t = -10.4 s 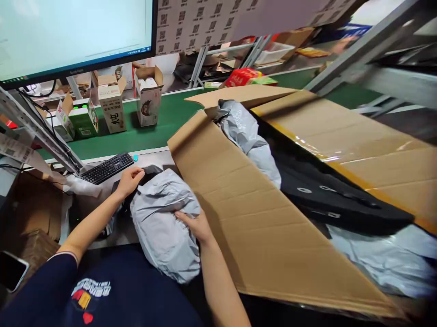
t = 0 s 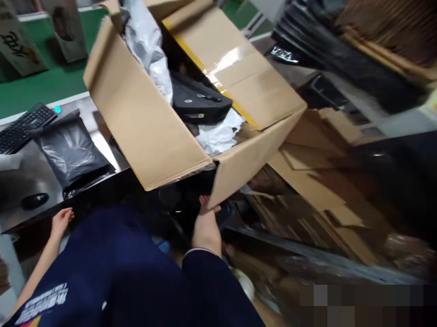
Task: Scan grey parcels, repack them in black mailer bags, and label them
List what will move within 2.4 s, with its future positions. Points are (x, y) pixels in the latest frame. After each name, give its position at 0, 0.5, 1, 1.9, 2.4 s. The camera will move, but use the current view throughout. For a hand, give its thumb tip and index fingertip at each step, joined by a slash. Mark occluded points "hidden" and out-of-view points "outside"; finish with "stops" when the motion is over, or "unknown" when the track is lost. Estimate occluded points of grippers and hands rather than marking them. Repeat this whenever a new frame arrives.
left hand: (71, 211)/(72, 210) (72, 217)/(71, 213) (60, 195)/(64, 185) (73, 203)/(82, 191) (72, 195)/(78, 194)

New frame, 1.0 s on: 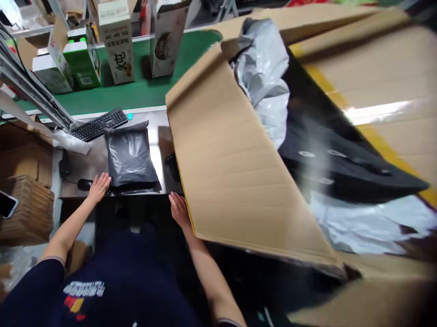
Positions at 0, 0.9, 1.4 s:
left hand: (104, 187)/(109, 179) (111, 198)/(121, 192) (114, 192)/(118, 193)
right hand: (171, 200)/(165, 191) (161, 191)/(151, 186) (161, 188)/(156, 188)

